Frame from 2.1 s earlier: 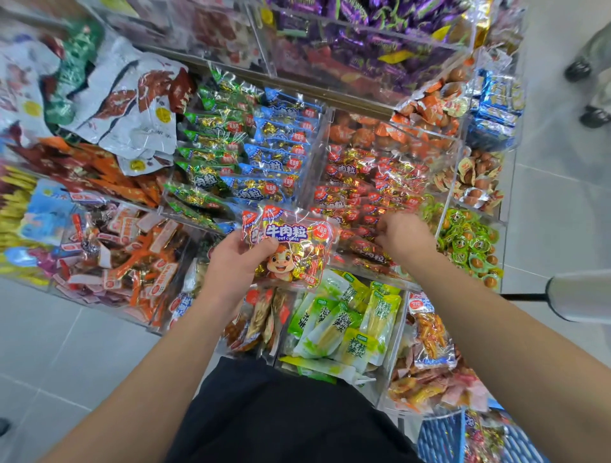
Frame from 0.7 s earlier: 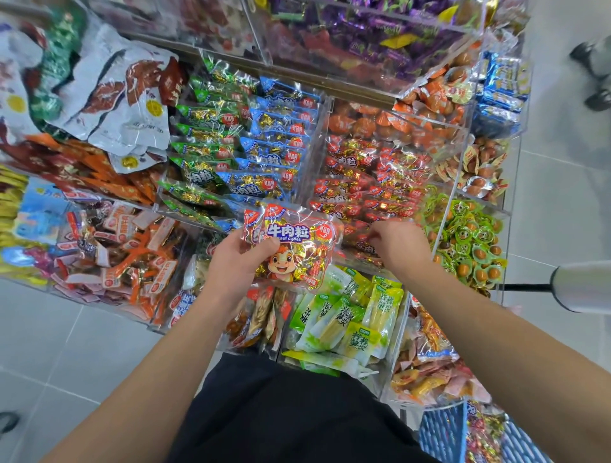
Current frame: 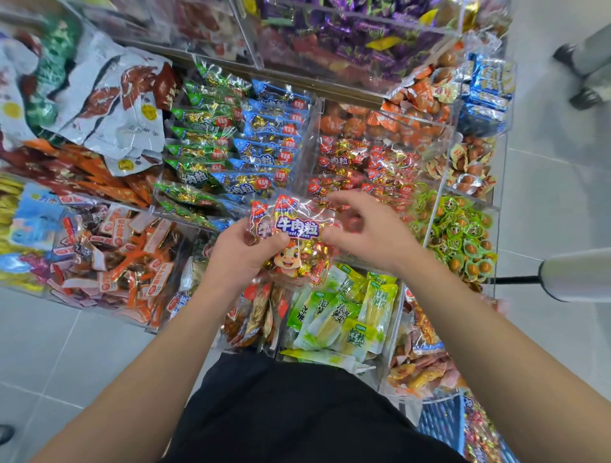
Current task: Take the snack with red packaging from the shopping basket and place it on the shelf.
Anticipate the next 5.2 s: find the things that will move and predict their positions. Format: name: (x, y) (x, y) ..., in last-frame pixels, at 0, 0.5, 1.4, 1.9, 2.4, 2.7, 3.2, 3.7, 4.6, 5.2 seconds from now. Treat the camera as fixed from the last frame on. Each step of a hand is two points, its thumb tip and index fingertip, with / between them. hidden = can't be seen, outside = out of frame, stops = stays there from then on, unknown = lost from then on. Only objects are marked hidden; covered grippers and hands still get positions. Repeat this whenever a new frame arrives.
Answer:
red beef cube snack packet: (304, 239) (360, 202) (319, 229) (314, 230) (318, 229) (320, 229) (320, 229) (320, 229) hidden hidden
red beef cube snack packet: (264, 227) (257, 238) (247, 237) (238, 236) (283, 213) (353, 142) (353, 135) (348, 132) (348, 132) hidden
left hand: (291, 233)/(283, 224) (254, 217)/(250, 228) (238, 217)/(241, 228) (223, 223)/(231, 224) (273, 208)/(275, 205) (266, 182)/(256, 162) (273, 199)/(261, 166) (271, 193)/(256, 159) (286, 395)/(296, 377) outside
right hand: (319, 234)/(323, 202) (369, 217)/(367, 183) (321, 225)/(322, 218) (321, 224)/(315, 222) (305, 213)/(308, 213) (376, 159)/(381, 161) (365, 140)/(369, 141) (366, 150)/(391, 144) (314, 460)/(327, 449) outside

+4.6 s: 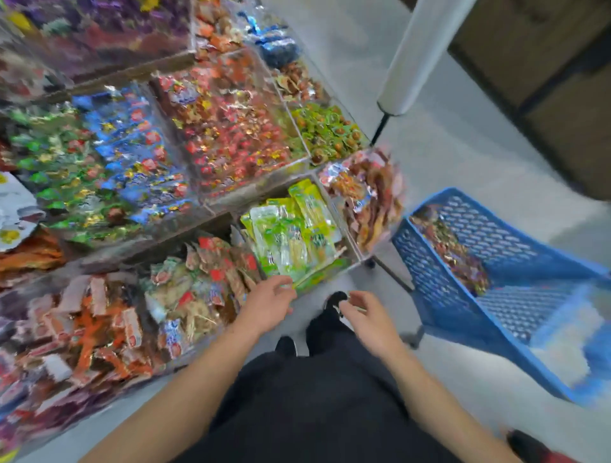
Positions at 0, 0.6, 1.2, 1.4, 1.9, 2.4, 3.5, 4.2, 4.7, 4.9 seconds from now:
red beef cube snack packet: hidden hidden (422, 241) (422, 241) (422, 241) (422, 241) (415, 210) (438, 225) (420, 188) (412, 171)
red beef cube snack packet: hidden hidden (431, 269) (431, 269) (431, 269) (431, 269) (425, 249) (456, 254) (433, 201) (427, 184)
left hand: (292, 292)/(292, 281) (380, 348)/(381, 337) (495, 298)/(492, 290) (499, 257)/(496, 255) (455, 219)/(455, 220) (443, 229)/(441, 230) (436, 203)/(427, 201) (465, 212)/(453, 217) (448, 192)/(433, 189) (442, 174)/(426, 172)
right hand: (339, 305)/(344, 296) (445, 389)/(447, 384) (555, 340)/(549, 336) (554, 301)/(545, 302) (468, 254)/(466, 259) (433, 251)/(431, 251) (426, 237)/(431, 237) (470, 230)/(472, 229) (469, 199)/(462, 199) (439, 210)/(435, 215)

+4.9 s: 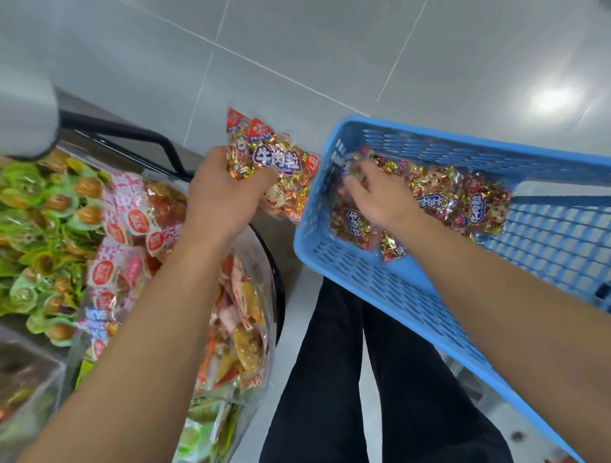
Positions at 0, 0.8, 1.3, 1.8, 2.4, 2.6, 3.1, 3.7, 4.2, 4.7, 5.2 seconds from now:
red beef cube snack packet: (244, 151) (179, 269) outside outside outside outside outside outside outside outside outside
red beef cube snack packet: (282, 172) (240, 312) outside outside outside outside outside outside outside outside outside
red beef cube snack packet: (355, 172) (461, 313) outside outside outside outside outside outside outside outside outside
left hand: (278, 167)/(257, 159) (211, 349)/(160, 287) outside outside outside outside outside outside outside outside outside
right hand: (348, 176)/(351, 173) (513, 319)/(494, 310) outside outside outside outside outside outside outside outside outside

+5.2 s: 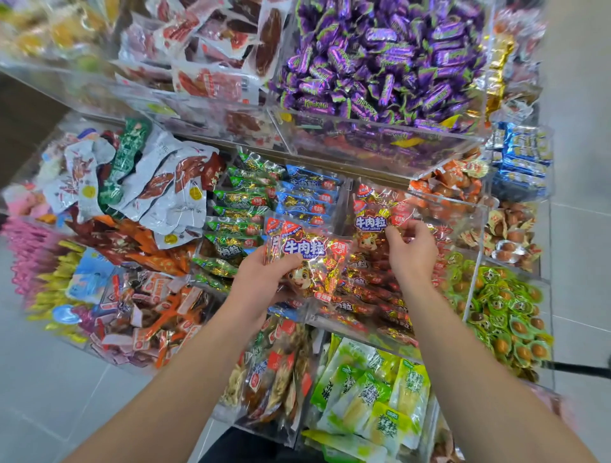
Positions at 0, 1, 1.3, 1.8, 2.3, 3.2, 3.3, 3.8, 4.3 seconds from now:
red beef cube snack packet: (275, 242) (295, 237) (299, 248) (296, 251) (298, 253) (299, 254) (300, 254) (320, 254) (366, 256)
red beef cube snack packet: (311, 260) (334, 256) (391, 233) (370, 237) (368, 242) (369, 244) (370, 243) (370, 235) (370, 235)
left hand: (299, 256)/(289, 248) (327, 249)/(312, 241) (305, 237)/(282, 226) (294, 249)/(285, 243) (294, 251)/(294, 250) (295, 252)/(297, 250) (297, 251)/(297, 250) (312, 258)/(312, 251) (311, 285)/(307, 257)
right hand: (390, 224)/(400, 227) (344, 252)/(352, 264) (404, 239)/(413, 239) (375, 237)/(388, 234) (373, 239)/(398, 230) (376, 247)/(391, 237) (376, 250)/(391, 239) (366, 259)/(368, 256) (372, 254)/(383, 253)

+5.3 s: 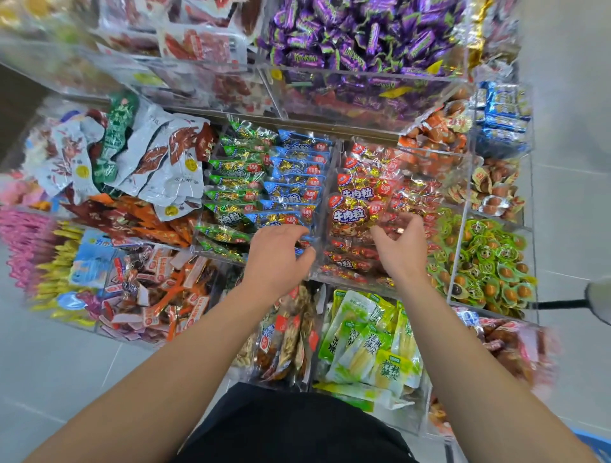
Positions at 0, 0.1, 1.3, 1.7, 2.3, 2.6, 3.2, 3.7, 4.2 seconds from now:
left hand: (311, 247)/(305, 232) (311, 250)/(306, 230) outside outside outside outside outside outside outside
right hand: (374, 226)/(397, 214) (373, 234)/(395, 224) outside outside outside outside outside outside outside

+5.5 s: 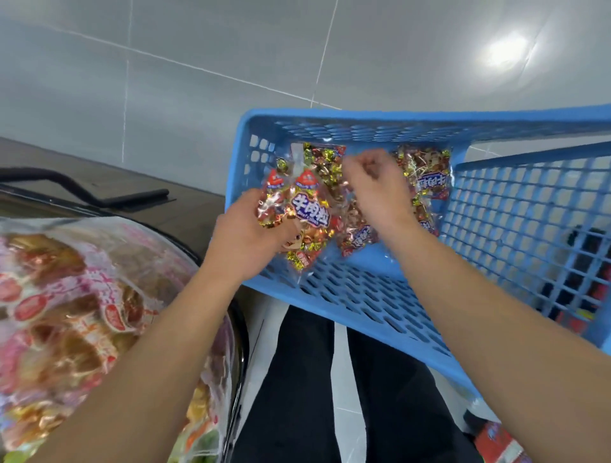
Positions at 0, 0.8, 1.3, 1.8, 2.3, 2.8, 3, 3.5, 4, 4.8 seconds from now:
red beef cube snack packet: (274, 202) (237, 233) outside outside outside outside outside outside outside outside
red beef cube snack packet: (307, 220) (284, 226) (275, 363) outside outside outside outside outside outside outside
red beef cube snack packet: (323, 164) (387, 199) outside hidden hidden outside outside outside outside outside
left hand: (298, 222)/(283, 205) (270, 241)/(260, 229) outside outside outside outside outside outside outside outside
right hand: (339, 161)/(347, 161) (410, 209)/(404, 188) outside unknown

